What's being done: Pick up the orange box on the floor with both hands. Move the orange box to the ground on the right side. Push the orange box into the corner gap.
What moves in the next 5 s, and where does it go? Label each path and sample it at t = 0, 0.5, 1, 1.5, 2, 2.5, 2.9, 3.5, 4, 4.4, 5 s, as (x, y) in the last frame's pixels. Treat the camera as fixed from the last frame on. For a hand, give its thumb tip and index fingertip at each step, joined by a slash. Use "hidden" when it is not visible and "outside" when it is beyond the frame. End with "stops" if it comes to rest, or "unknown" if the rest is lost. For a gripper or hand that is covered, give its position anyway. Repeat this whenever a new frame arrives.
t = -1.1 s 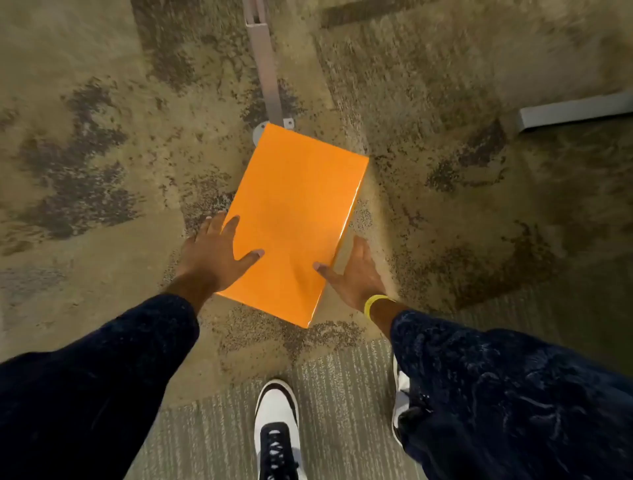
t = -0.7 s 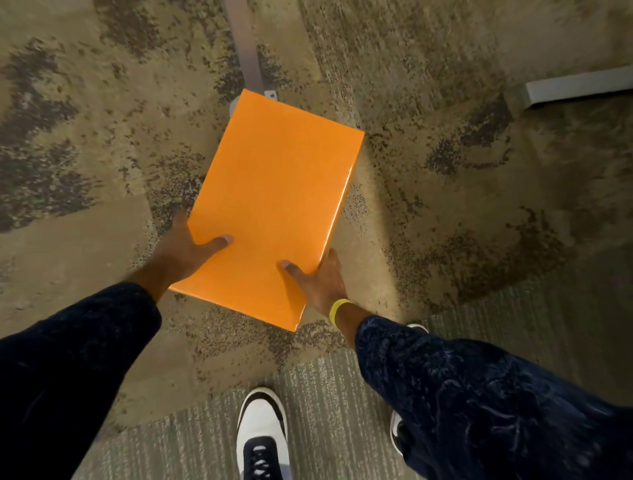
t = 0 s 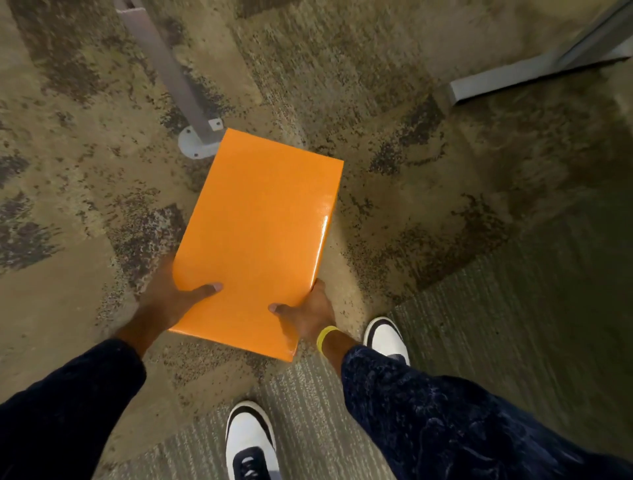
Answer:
orange box: (259, 243) (401, 222) (508, 180) (523, 149) (525, 141) (531, 136) (535, 139) (535, 139) (531, 142) (533, 136) (556, 106)
left hand: (226, 285)/(190, 254) (364, 259)/(323, 214) (458, 211)/(433, 172) (468, 155)/(475, 120) (460, 140)/(475, 110) (469, 149)/(470, 112) (480, 157)/(490, 115) (487, 159)/(493, 118) (478, 152)/(456, 124) (484, 141)/(467, 118) (513, 99)/(505, 81)
right hand: (272, 306)/(306, 283) (412, 291)/(434, 273) (526, 235)/(523, 232) (513, 201)/(517, 203) (503, 188)/(504, 197) (503, 185)/(549, 188) (484, 184)/(539, 179) (503, 178)/(554, 187) (499, 186)/(517, 201) (496, 181)/(521, 192) (524, 138)/(541, 157)

